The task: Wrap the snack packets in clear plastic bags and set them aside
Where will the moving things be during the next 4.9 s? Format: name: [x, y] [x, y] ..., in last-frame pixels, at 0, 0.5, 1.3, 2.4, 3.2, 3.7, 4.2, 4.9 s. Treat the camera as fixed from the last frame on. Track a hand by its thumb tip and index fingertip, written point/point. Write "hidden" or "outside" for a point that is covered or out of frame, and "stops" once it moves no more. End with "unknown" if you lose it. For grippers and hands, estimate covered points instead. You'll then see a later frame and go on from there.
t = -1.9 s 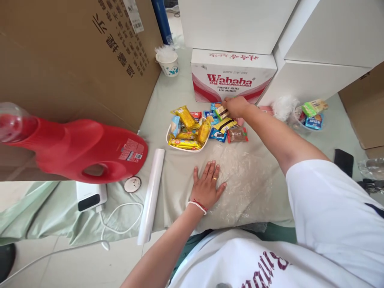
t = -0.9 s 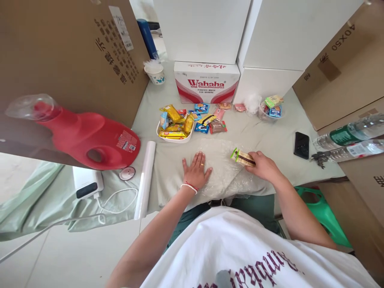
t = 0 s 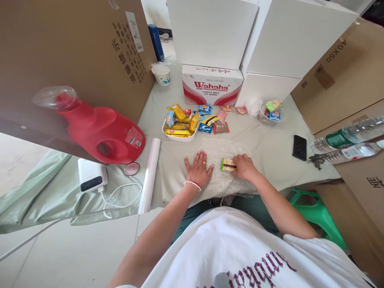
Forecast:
green and cream snack packets: [229, 165] [223, 161] [228, 161] [221, 158] [223, 159] [222, 159] [226, 159] [220, 157]
clear plastic sheet: [227, 168] [227, 168] [223, 169] [216, 157] [218, 160] [217, 160] [225, 161] [222, 158]
left hand: [212, 165]/[207, 153] [209, 164]/[206, 152] [200, 178]/[204, 175] [204, 154]/[201, 152] [211, 154]/[213, 154] [205, 158]/[202, 154] [228, 168]/[230, 162] [224, 174]/[231, 163]
right hand: [233, 171]/[233, 164] [226, 168]/[226, 155] [243, 165]/[240, 166] [227, 162]/[220, 160] [224, 166]/[221, 165] [224, 166]/[220, 165] [233, 175]/[227, 175] [231, 157]/[232, 158]

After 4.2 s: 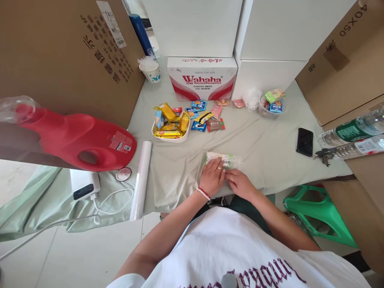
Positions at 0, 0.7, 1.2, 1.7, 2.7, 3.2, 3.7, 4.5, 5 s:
green and cream snack packets: [220, 160] [215, 158] [215, 158] [214, 154] [277, 105] [284, 102] [283, 102] stops
clear plastic sheet: [221, 162] [218, 159] [215, 158] [214, 154] [277, 105] [285, 102] [283, 102] [280, 103] [280, 103]
clear plastic sheet: [253, 99] [253, 99] [253, 99] [253, 99] [253, 99] [253, 99] [244, 121] [225, 170] [194, 182]
bunch of crumpled clear plastic: [250, 101] [250, 101] [250, 101] [250, 101] [250, 101] [250, 101] [248, 102] [243, 105] [243, 105]
left hand: [223, 169]/[226, 162] [220, 175]/[227, 163] [198, 167]/[204, 161] [206, 161]/[201, 152] unknown
right hand: [229, 177]/[222, 176] [226, 157]/[227, 159] [215, 170]/[212, 158] [220, 156]/[220, 158] [278, 102]/[279, 102] [264, 93]/[264, 91] unknown

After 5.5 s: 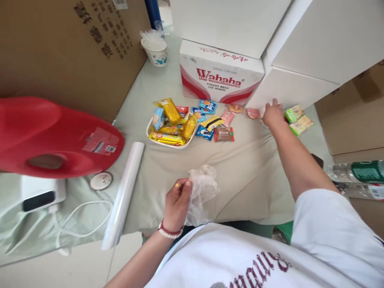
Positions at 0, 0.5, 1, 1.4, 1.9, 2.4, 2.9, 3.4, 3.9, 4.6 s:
clear plastic sheet: [201, 190] [217, 192] [215, 195] [217, 210] [217, 204] [204, 199] [200, 196] [206, 197] [235, 201] [244, 202]
left hand: [190, 181]/[191, 185] [206, 179]/[208, 182] [216, 188]/[211, 185] [200, 183]/[197, 185] [189, 180]/[193, 189] [180, 182]/[186, 186] [178, 184]/[177, 188] [168, 196]/[160, 197] [208, 165]/[205, 165] [215, 174]/[217, 162]

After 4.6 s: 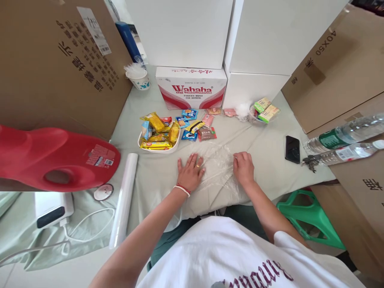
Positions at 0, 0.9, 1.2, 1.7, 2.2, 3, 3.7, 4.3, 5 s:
clear plastic sheet: [216, 174] [193, 153] stops
light blue snack packets: [190, 114] [190, 114] [186, 113] [194, 108] [197, 110] [185, 111] [204, 112] [252, 150] [239, 174]
left hand: [203, 168]/[204, 158] [200, 173]/[196, 158] [200, 173]/[196, 158] unknown
right hand: [233, 159]/[230, 156] [191, 119]/[193, 120] [190, 120]/[186, 112] [198, 106]/[196, 105] [197, 107]/[197, 106] [184, 109]/[187, 109] [204, 113]/[205, 101] [252, 154]/[251, 146] [241, 175]/[237, 170]

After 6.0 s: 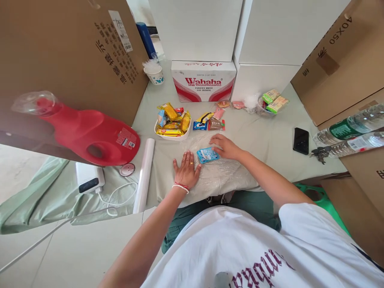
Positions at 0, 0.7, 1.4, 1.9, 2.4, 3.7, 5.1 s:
clear plastic sheet: [215, 168] [217, 168] [217, 157] [213, 159] [213, 161] [222, 162] [211, 161]
light blue snack packets: [208, 155] [218, 160] [218, 160] [218, 160] [217, 160] [218, 162] [211, 161]
left hand: [199, 164]/[194, 153] [198, 194]/[203, 177] [195, 151]/[194, 154] [196, 151]/[193, 148] [189, 157]/[194, 157] [217, 174]/[221, 164] [209, 164]/[205, 155]
right hand: [214, 151]/[209, 146] [241, 185]/[234, 184] [237, 145]/[235, 144] [213, 151]/[208, 150] [218, 169]/[206, 165] [234, 159]/[234, 159] [218, 153]/[213, 152]

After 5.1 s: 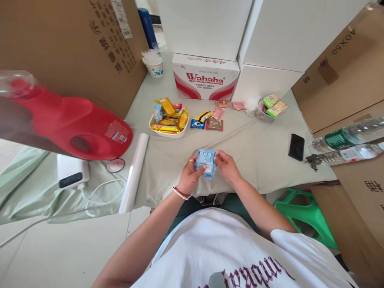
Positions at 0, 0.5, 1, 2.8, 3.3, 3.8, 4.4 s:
green and cream snack packets: [277, 109] [277, 109] [277, 109] [301, 96] hidden hidden hidden
clear plastic sheet: [277, 109] [277, 109] [277, 109] [301, 96] hidden hidden hidden
clear plastic sheet: [206, 162] [260, 130] hidden [301, 88] hidden hidden hidden
light blue snack packets: [206, 162] [259, 131] hidden [302, 88] hidden hidden hidden
clear bowl of snacks: [269, 110] [269, 110] [269, 110] [293, 96] [296, 85] stops
small wad of clear plastic: hidden hidden hidden [255, 98] [255, 98] [255, 98] [248, 157]
left hand: [204, 165]/[200, 156] [181, 177]/[180, 170] [163, 187]/[166, 178] unknown
right hand: [214, 155]/[209, 153] [254, 133]/[255, 126] unknown

